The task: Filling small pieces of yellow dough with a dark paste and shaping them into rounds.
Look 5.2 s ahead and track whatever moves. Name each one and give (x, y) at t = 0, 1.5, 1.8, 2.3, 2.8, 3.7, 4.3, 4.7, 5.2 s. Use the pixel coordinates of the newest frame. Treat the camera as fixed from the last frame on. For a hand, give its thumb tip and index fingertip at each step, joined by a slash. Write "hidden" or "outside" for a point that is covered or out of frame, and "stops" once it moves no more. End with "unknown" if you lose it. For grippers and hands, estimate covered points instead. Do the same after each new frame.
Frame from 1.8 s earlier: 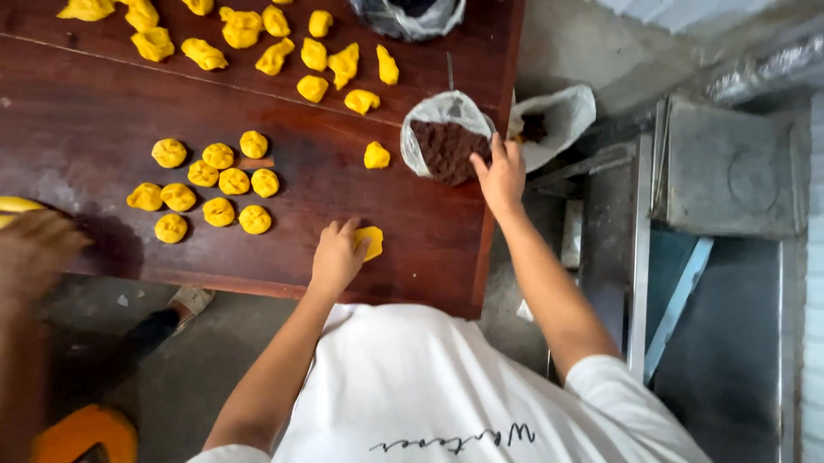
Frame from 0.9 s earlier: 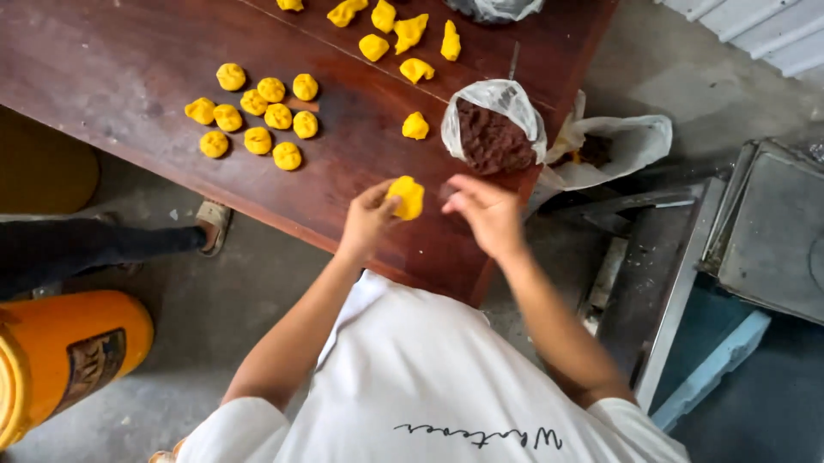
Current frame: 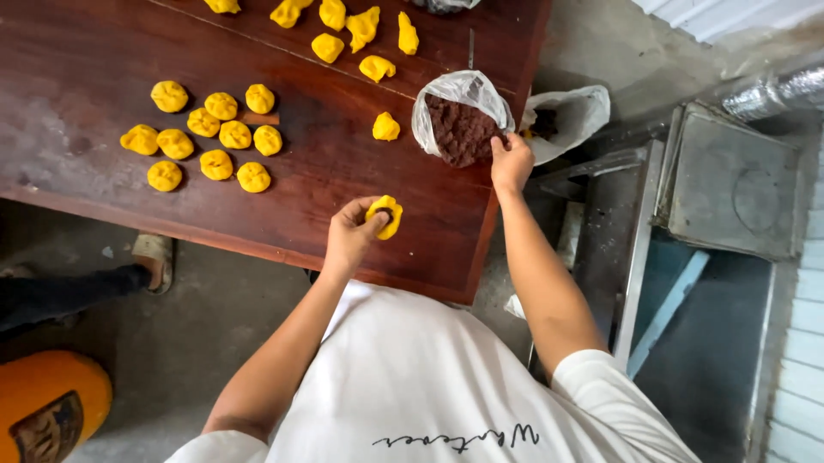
yellow dough piece: (384, 216) (389, 197) (389, 220) (378, 225) (383, 228) (318, 146) (307, 135) stops
yellow dough piece: (223, 4) (223, 4) (223, 4) (223, 4) (223, 4) (223, 4) outside (348, 155) (377, 223)
left hand: (385, 212)/(384, 200) (374, 231)/(362, 184) (374, 247)/(367, 217) (367, 243)/(367, 208) (373, 234)/(374, 221) (316, 147)/(313, 136) outside (350, 158)/(340, 119) (372, 236)/(366, 208)
right hand: (495, 137)/(506, 133) (389, 210)/(382, 190) (394, 226)/(386, 212) (388, 233)/(384, 210) (386, 233)/(384, 222) (420, 219)/(415, 210) (428, 219)/(429, 210) (479, 201)/(479, 192) (532, 109)/(535, 107)

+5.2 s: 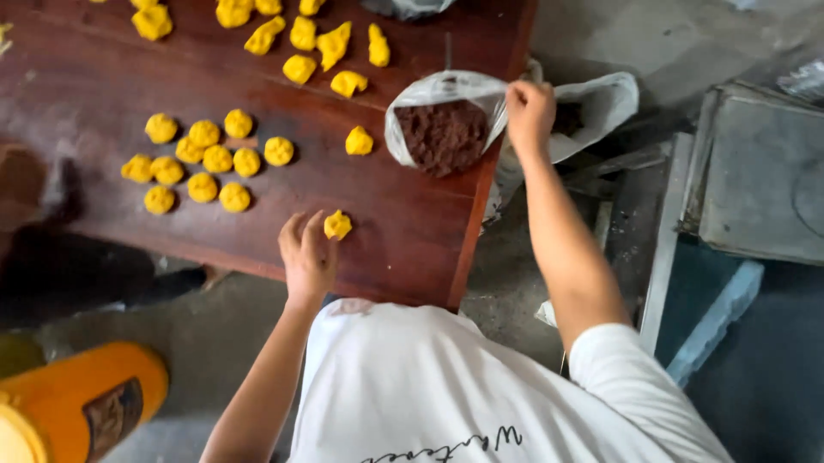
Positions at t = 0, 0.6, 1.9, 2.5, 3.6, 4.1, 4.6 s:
yellow dough piece: (337, 225) hidden (345, 207) (373, 212) (390, 233) (387, 237) hidden
left hand: (334, 238)/(322, 212) (394, 189)/(385, 149) (341, 212)/(337, 198) (366, 210)/(368, 196) (383, 240)/(384, 227) (378, 251)/(378, 231) (369, 205)/(373, 190)
right hand: (506, 94)/(510, 91) (526, 151)/(526, 145) (474, 142)/(467, 138) (374, 222)/(374, 200) (395, 240)/(393, 231) (411, 221)/(408, 206) (432, 231)/(432, 221)

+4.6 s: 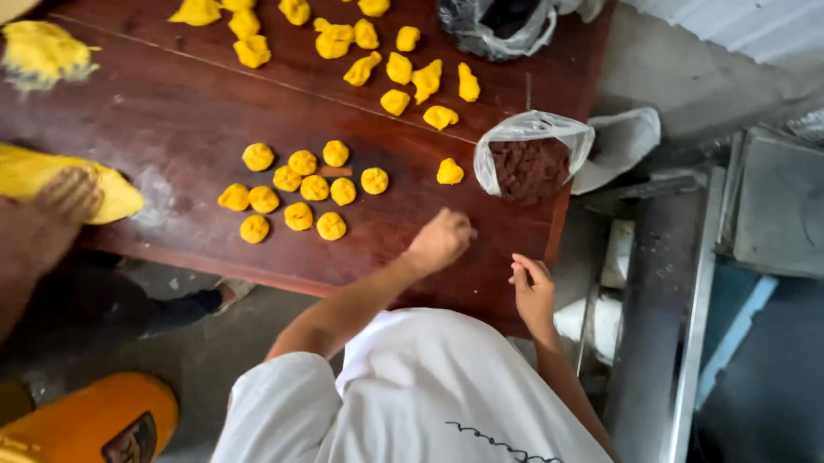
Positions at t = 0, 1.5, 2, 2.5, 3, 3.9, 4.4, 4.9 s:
yellow dough piece: (395, 102) (395, 102) (421, 267) (420, 264) (462, 237) (468, 264) (463, 269) (458, 267)
left hand: (461, 241)/(467, 227) (463, 234)/(451, 199) (423, 250)/(421, 226) (415, 265)/(412, 253) (461, 247)/(458, 226) (472, 275)/(471, 254) (464, 286)/(461, 255) (459, 276)/(457, 268)
right hand: (517, 265)/(516, 256) (567, 270)/(563, 261) (531, 170)/(545, 154) (537, 171)/(540, 158) (519, 240)/(511, 227) (478, 273)/(480, 257) (470, 277)/(470, 262) (469, 275)/(468, 269)

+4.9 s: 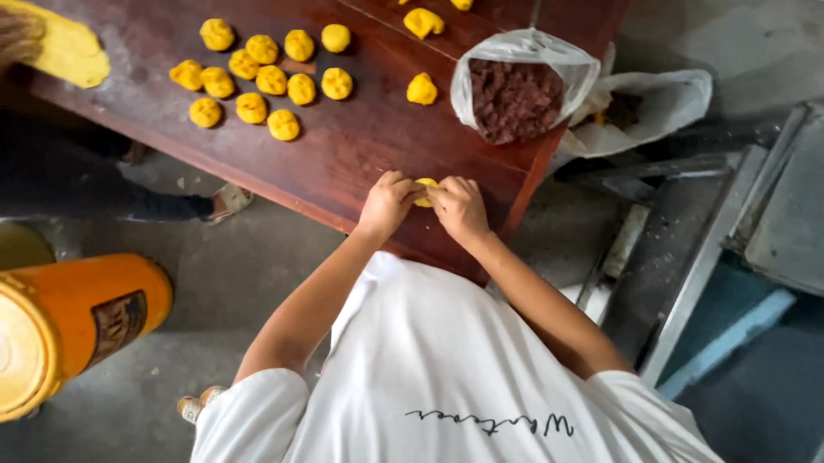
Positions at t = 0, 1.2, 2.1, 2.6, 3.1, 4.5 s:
yellow dough piece: (425, 192) hidden (281, 21) stops
yellow dough piece: hidden outside (385, 187) (385, 191) (391, 189) (433, 168)
left hand: (420, 198)/(419, 189) outside (411, 188)/(400, 138) (437, 157)/(438, 111) (396, 169)/(401, 146) (432, 172)/(433, 152)
right hand: (431, 199)/(430, 193) (476, 196)/(479, 186) (506, 224)/(502, 215) (530, 219)/(530, 209) (536, 104)/(561, 83) (441, 172)/(447, 152)

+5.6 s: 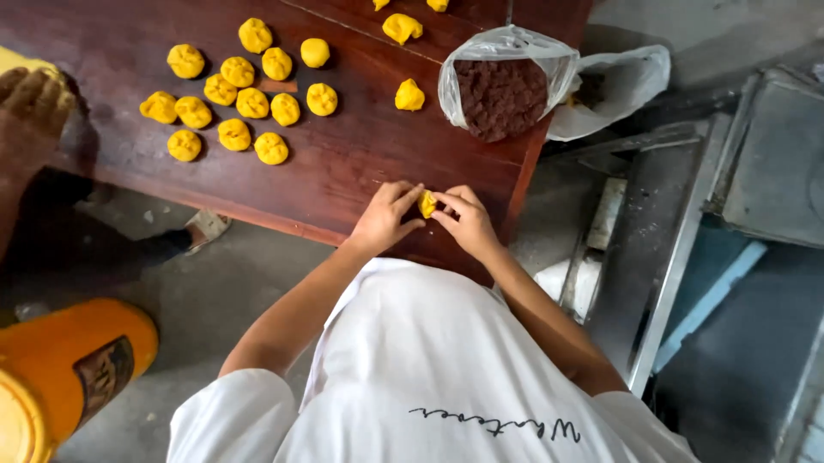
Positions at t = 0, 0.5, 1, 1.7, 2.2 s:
yellow dough piece: (427, 203) (424, 198) (405, 175) (231, 44) (231, 44)
yellow dough piece: hidden hidden hidden outside (374, 168)
left hand: (421, 219)/(420, 181) (425, 204)/(422, 194) (403, 185)/(403, 180) outside (359, 175)/(365, 151)
right hand: (434, 214)/(435, 194) (433, 205)/(433, 196) (478, 192)/(477, 178) (463, 186)/(464, 176) (476, 186)/(475, 176)

